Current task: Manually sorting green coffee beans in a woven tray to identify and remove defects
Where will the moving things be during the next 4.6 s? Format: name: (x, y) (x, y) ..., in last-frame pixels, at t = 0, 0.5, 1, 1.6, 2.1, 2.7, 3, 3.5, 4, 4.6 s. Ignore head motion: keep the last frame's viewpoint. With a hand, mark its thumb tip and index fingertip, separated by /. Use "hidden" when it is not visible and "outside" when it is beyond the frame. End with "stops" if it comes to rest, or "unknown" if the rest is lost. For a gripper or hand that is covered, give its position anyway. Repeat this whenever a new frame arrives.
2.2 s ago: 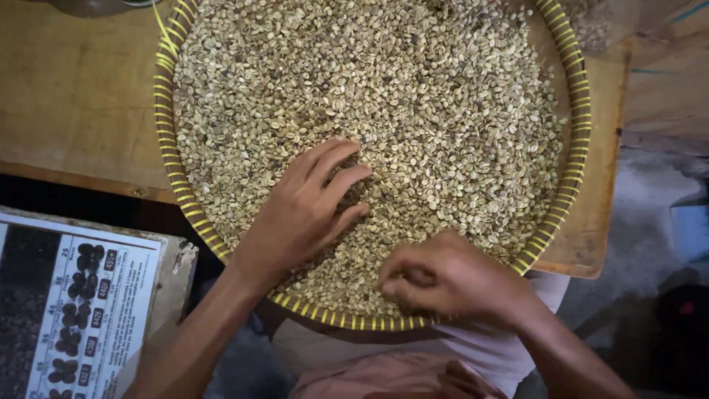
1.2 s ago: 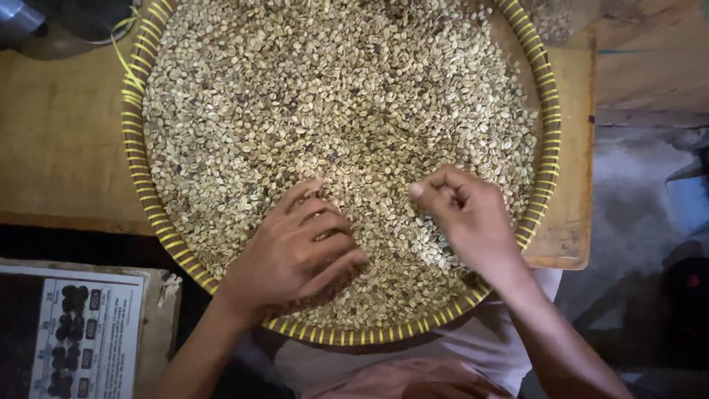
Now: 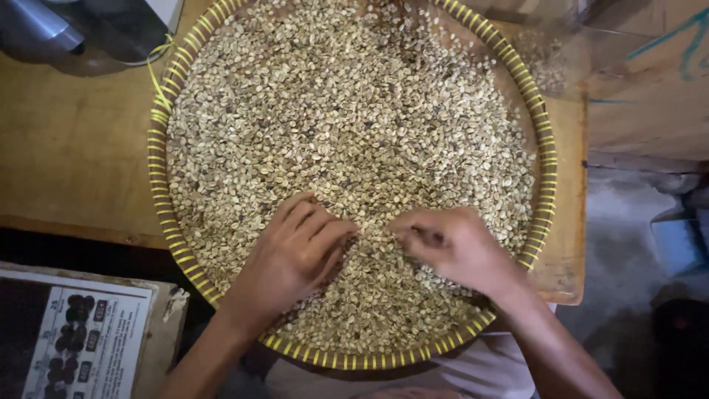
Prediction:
left hand: (347, 250)/(357, 228) (331, 235)/(342, 207) (354, 254)/(351, 223) (344, 245)/(341, 225) (332, 228)/(330, 209) (313, 214)/(315, 202) (314, 212)/(309, 209) (328, 223)/(319, 208) (353, 252)/(341, 220) (351, 256)/(341, 228)
right hand: (405, 234)/(387, 232) (393, 223)/(395, 219) (406, 265)/(413, 248) (383, 239)/(376, 228) (394, 231)/(392, 218) (345, 326)/(374, 296) (368, 239)/(403, 239) (420, 231)/(458, 246) (416, 294)/(411, 285) (382, 300)/(376, 289)

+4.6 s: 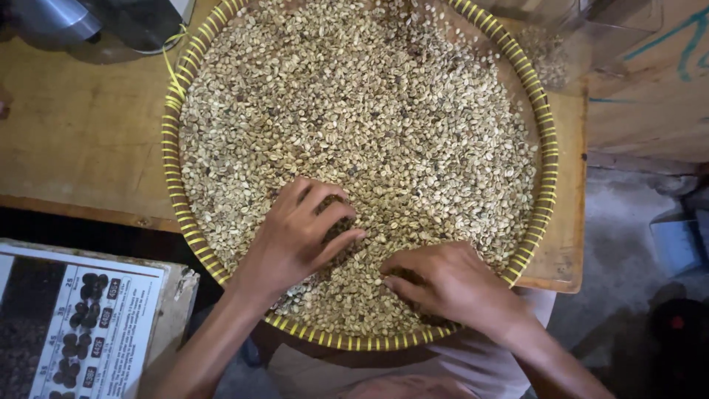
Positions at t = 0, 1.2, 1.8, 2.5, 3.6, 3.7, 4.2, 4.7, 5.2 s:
left hand: (361, 239)/(351, 212) (355, 240)/(365, 231) (363, 247)/(365, 229) (340, 229)/(361, 206) (363, 246)/(366, 219) (338, 239)/(362, 212) (358, 234)/(361, 210) (351, 225)/(356, 216) (346, 221)/(355, 210)
right hand: (389, 282)/(383, 272) (430, 249)/(433, 242) (414, 238)/(434, 232) (379, 273)/(359, 262) (391, 287)/(393, 242) (412, 241)/(413, 216) (435, 300)/(443, 263) (384, 245)/(403, 227) (420, 230)/(419, 220)

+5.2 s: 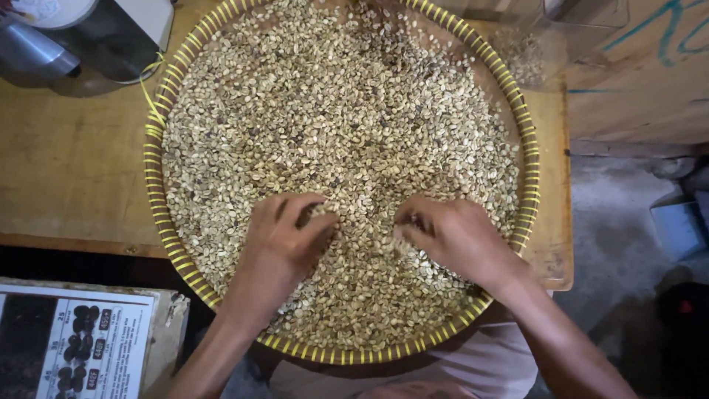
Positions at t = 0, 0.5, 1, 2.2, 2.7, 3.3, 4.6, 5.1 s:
small bunch of defective coffee beans: hidden hidden hidden (421, 202) (397, 247) (390, 253) hidden hidden
left hand: (327, 237)/(335, 225) (328, 233)/(340, 220) (344, 258)/(347, 230) (333, 246)/(339, 239) (327, 228)/(329, 223) (331, 242)/(321, 231) (335, 240)/(331, 213) (313, 232)/(325, 207)
right hand: (401, 241)/(399, 230) (414, 230)/(409, 206) (383, 285)/(369, 272) (408, 212)/(404, 201) (403, 207)/(360, 213) (393, 213)/(350, 215) (359, 279)/(387, 269) (455, 187)/(455, 178)

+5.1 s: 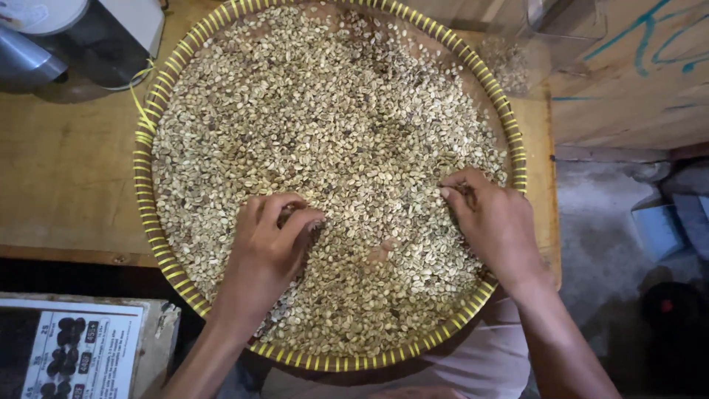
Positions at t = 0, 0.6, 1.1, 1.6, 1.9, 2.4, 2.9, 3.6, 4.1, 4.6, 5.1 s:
left hand: (307, 238)/(320, 212) (316, 243)/(322, 213) (316, 244)/(321, 209) (339, 263)/(342, 241) (326, 249)/(331, 219) (342, 263)/(339, 233) (324, 249)/(324, 219) (314, 247)/(314, 243) stops
right hand: (447, 192)/(447, 183) (369, 266)/(365, 237) (392, 198)/(385, 167) (369, 227)/(359, 205) (385, 230)/(364, 222) (385, 233)/(372, 228) (363, 247)/(355, 234) (362, 248)/(347, 236) (352, 258)/(333, 253) (348, 266)/(344, 271) (344, 282)/(339, 282)

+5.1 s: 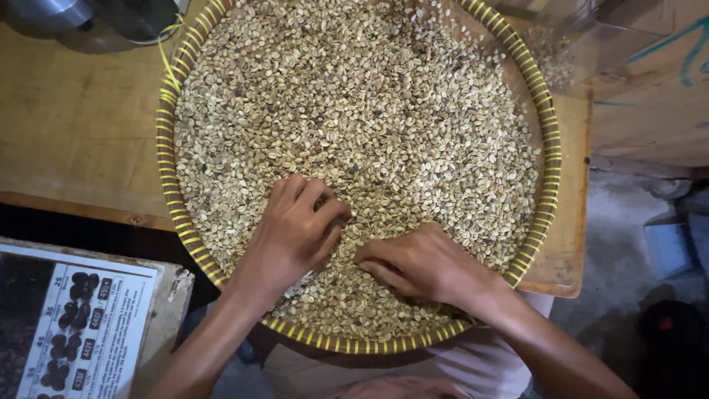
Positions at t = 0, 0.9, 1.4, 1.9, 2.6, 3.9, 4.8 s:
left hand: (335, 225)/(339, 219) (368, 265)/(356, 243) (362, 244)/(354, 235) (356, 238)/(350, 234) (355, 237)/(351, 233) (347, 225)/(347, 220) (353, 235)/(354, 225)
right hand: (367, 264)/(362, 264) (402, 226)/(408, 243) (398, 237)/(388, 230) (382, 257)/(374, 252) (393, 249)/(384, 244) (390, 255)/(387, 246) (407, 222)/(408, 236)

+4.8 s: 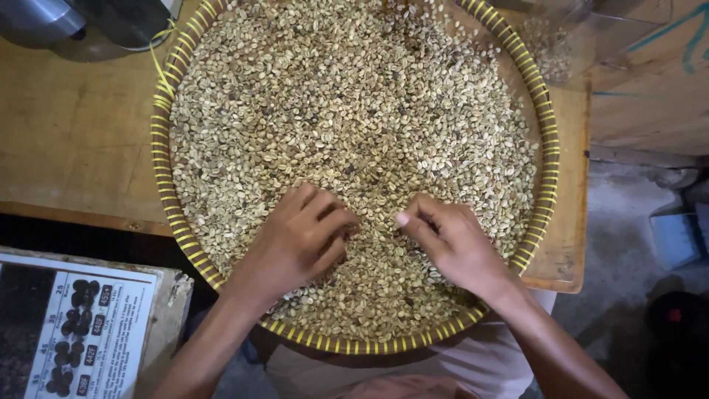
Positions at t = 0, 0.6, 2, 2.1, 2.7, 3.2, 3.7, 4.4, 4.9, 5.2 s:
left hand: (349, 237)/(350, 227) (341, 233)/(345, 228) (345, 229)/(343, 216) (339, 226)/(343, 217) (335, 222)/(342, 210) (316, 204)/(327, 198) (323, 201)/(323, 197) (316, 200)/(314, 196) stops
right hand: (403, 223)/(404, 237) (387, 247)/(373, 240) (411, 217)/(397, 202) (418, 207)/(403, 194) (411, 219)/(400, 200) (396, 243)/(378, 241) (386, 234)/(371, 228) (334, 248)/(334, 241) (336, 244)/(334, 234) (346, 250)/(341, 247)

